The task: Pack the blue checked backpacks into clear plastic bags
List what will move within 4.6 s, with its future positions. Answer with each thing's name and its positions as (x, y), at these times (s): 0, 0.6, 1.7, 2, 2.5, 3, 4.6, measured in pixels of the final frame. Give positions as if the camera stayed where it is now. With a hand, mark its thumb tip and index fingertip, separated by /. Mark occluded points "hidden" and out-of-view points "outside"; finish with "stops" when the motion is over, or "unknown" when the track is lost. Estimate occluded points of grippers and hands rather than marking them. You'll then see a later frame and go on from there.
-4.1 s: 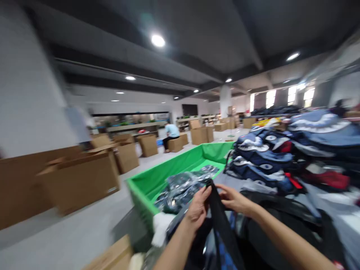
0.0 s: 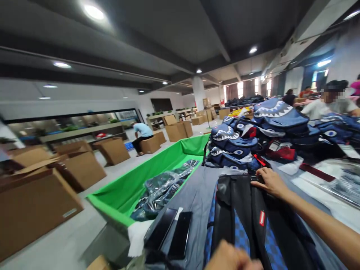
blue checked backpack: (256, 229) (252, 224) (258, 224) (255, 216) (257, 215) (254, 216) (253, 218)
left hand: (243, 228)/(243, 243) (237, 191)/(236, 183) (264, 209)/(254, 194) (264, 213)/(254, 195) (261, 212)/(254, 193) (259, 215)/(252, 190) (254, 210)/(251, 197)
right hand: (251, 180)/(256, 176) (256, 191)/(256, 181) (248, 185)/(248, 187) (235, 183)/(231, 184) (237, 186)/(238, 185) (241, 189)/(242, 193) (226, 182)/(223, 176)

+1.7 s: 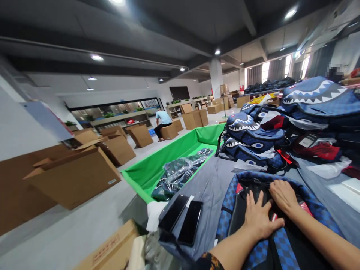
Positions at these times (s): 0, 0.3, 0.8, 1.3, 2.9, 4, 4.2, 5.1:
blue checked backpack: (276, 231) (273, 222) (275, 222) (271, 221) (269, 222) (272, 229) (272, 227) (267, 254)
left hand: (287, 219)/(274, 198) (287, 226)/(274, 199) (283, 224)/(276, 198) (279, 224)/(272, 194) (272, 216)/(269, 199) (287, 258)/(286, 247) (274, 231)/(274, 208) (284, 265)/(274, 227)
right hand: (267, 186)/(266, 187) (251, 181)/(246, 181) (253, 184)/(254, 183) (257, 189)/(258, 193) (240, 178)/(237, 171) (275, 217)/(267, 210) outside (282, 229)/(278, 209)

